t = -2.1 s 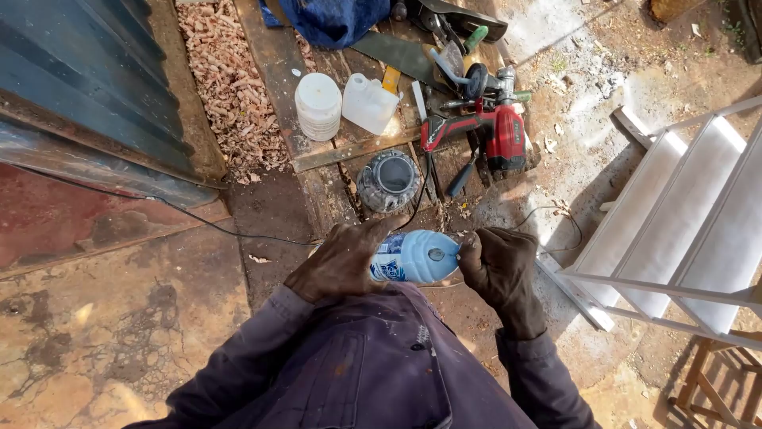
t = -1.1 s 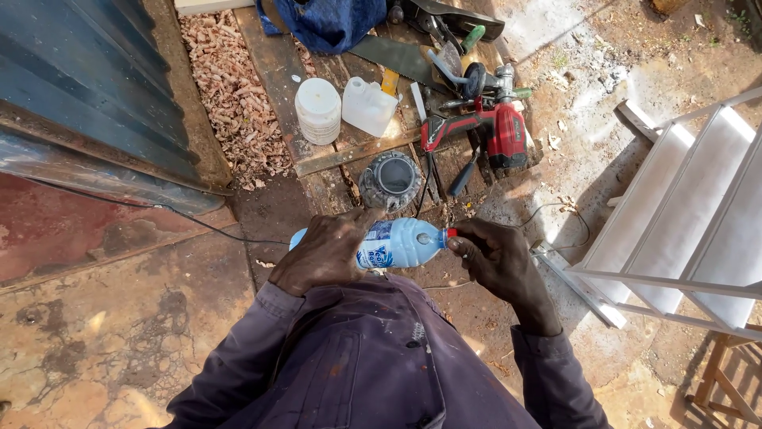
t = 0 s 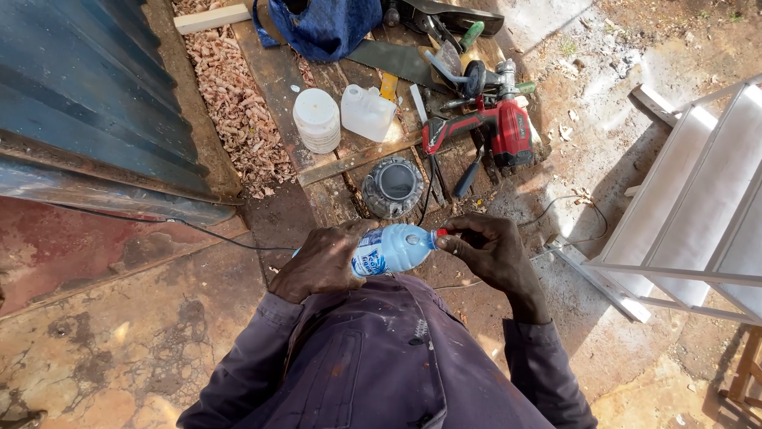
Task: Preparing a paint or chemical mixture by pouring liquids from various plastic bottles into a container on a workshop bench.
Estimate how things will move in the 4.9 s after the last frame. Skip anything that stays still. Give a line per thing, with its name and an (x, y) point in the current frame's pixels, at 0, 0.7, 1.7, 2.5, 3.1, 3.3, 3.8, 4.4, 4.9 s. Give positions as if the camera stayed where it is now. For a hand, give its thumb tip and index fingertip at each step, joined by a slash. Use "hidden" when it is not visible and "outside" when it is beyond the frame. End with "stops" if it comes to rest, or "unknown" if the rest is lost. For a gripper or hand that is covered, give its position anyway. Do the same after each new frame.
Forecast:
blue plastic water bottle: (371, 253) (369, 256) (334, 216) (339, 208) (336, 205) (337, 204) (339, 196) (344, 189) (357, 187)
red bottle cap: (442, 236) (446, 238) (492, 241) (513, 237) (515, 241) (517, 242) (520, 242) (525, 244) (530, 246)
left hand: (363, 281)/(382, 219) (360, 287)/(371, 228) (330, 249)/(318, 212) (340, 244)/(325, 195) (333, 237)/(319, 213) (332, 235)/(321, 211) (331, 228)/(321, 202) (335, 218)/(324, 191) (362, 206)/(331, 184)
right hand: (438, 243)/(440, 227) (439, 248)/(442, 225) (485, 255)/(498, 239) (505, 248)/(517, 235) (508, 250)/(520, 237) (510, 251)/(521, 238) (514, 252)/(524, 239) (519, 252)/(528, 240) (525, 254)/(534, 243)

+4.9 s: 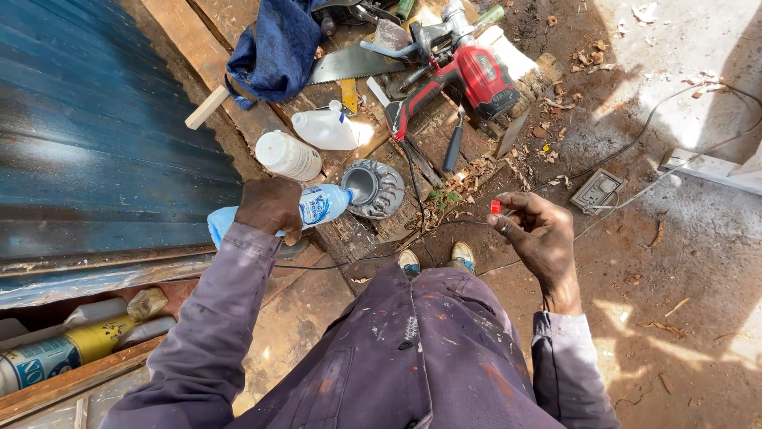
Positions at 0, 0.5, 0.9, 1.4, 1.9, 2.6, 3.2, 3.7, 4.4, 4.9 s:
blue plastic water bottle: (302, 209) (313, 203) (318, 200) (322, 198) (261, 198) (259, 191) (258, 188) (257, 189) (308, 221) (333, 220)
red bottle cap: (495, 207) (504, 207) (510, 211) (487, 213) (477, 215) (477, 213) (478, 214) (475, 214) (463, 204) (441, 134)
left hand: (307, 226)/(282, 214) (302, 235)/(294, 208) (301, 216)/(298, 196) (303, 208)/(302, 195) (307, 196)/(305, 184) (310, 192)/(306, 179) (310, 185)/(306, 176) (310, 188)/(306, 178) (312, 255)/(297, 214) (364, 243)/(332, 226)
right hand: (489, 219)/(502, 202) (502, 218)/(513, 203) (509, 222)/(521, 205) (485, 226)/(494, 207) (476, 228)/(482, 210) (477, 227)/(483, 209) (476, 229)/(482, 210) (476, 228)/(482, 209) (458, 214)/(462, 196) (440, 141)/(440, 128)

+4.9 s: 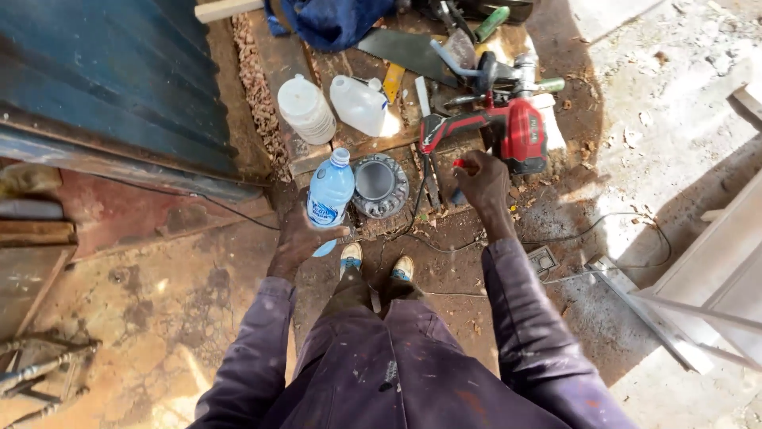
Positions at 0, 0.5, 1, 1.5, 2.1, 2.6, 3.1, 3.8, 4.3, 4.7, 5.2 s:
blue plastic water bottle: (329, 199) (289, 214) (263, 200) (268, 197) (269, 189) (268, 185) (272, 185) (268, 193) (253, 187) (251, 56) (367, 49)
white plastic jug: (360, 105) (360, 105) (360, 105) (360, 105) (360, 105) (360, 105) (360, 105) (358, 99) (371, 103) (381, 100) (447, 71)
small white jug cap: (374, 85) (374, 85) (374, 85) (374, 85) (377, 76) (374, 48) (329, 54) hidden hidden hidden (473, 40)
left hand: (351, 236)/(323, 203) (327, 242)/(287, 200) (296, 219)/(261, 181) (297, 232)/(266, 192) (306, 205)/(272, 191) (304, 201)/(266, 183) (309, 195)/(271, 175) (301, 206)/(256, 187) (290, 202)/(245, 179) (305, 95)/(232, 51) (383, 84)/(347, 48)
right hand: (457, 170)/(462, 158) (453, 157)/(461, 147) (432, 278)/(438, 274) (407, 223)/(409, 217) (385, 82)/(374, 67) (379, 53)/(377, 34) (331, 64)/(318, 39) (347, 83)/(334, 58) (369, 87)/(360, 68) (384, 100)/(371, 64) (468, 73)/(474, 23)

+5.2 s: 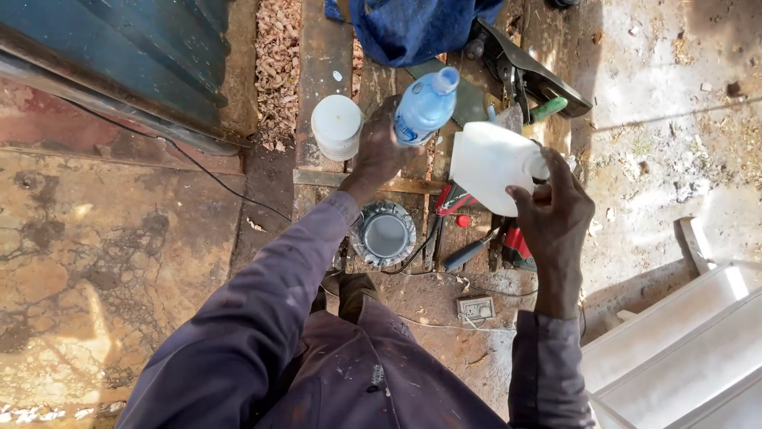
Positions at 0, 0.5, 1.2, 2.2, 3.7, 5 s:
blue plastic water bottle: (424, 110) (402, 138) (403, 146) stops
white plastic jug: (493, 167) (492, 213) (417, 220) outside outside outside
small white jug cap: (538, 168) (548, 221) (478, 229) outside outside outside
left hand: (425, 149)/(402, 96) (406, 166)/(390, 118) (362, 206)/(364, 183) outside outside outside
right hand: (517, 190)/(546, 152) (515, 236)/(548, 207) (450, 252)/(486, 195) outside outside outside

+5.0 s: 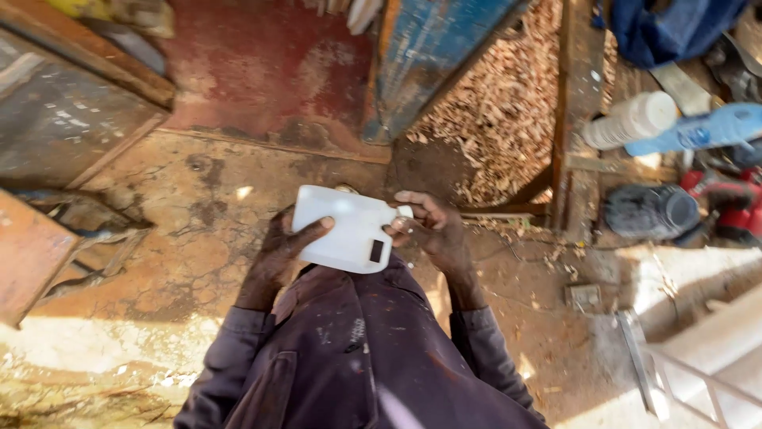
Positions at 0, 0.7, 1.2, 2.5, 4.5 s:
white plastic jug: (344, 229) (302, 226) (248, 105) outside hidden
small white jug cap: (405, 213) (358, 200) (303, 77) outside hidden
left hand: (339, 218)/(331, 214) (283, 217)/(288, 212) (236, 82)/(234, 90) outside unknown
right hand: (396, 224)/(399, 196) (358, 212)/(361, 183) (297, 75)/(305, 102) outside outside

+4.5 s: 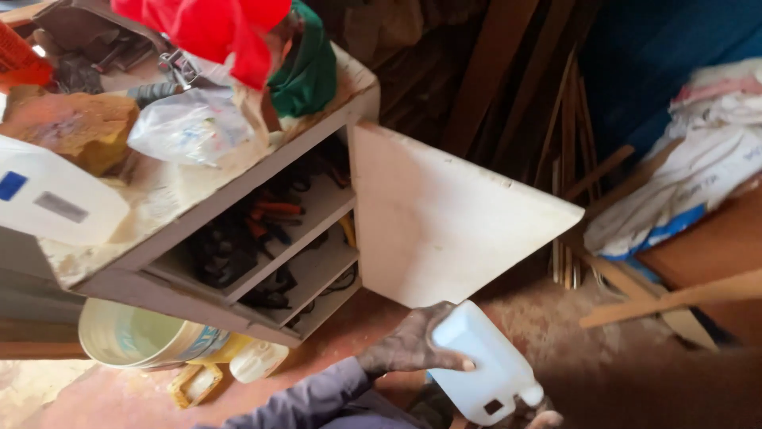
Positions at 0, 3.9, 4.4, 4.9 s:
white plastic jug: (480, 363) (307, 11) outside hidden
white cabinet door: (450, 220) (450, 220) (352, 247) hidden
right hand: (525, 405)/(515, 382) outside (381, 65)/(381, 63) (390, 144)/(393, 143)

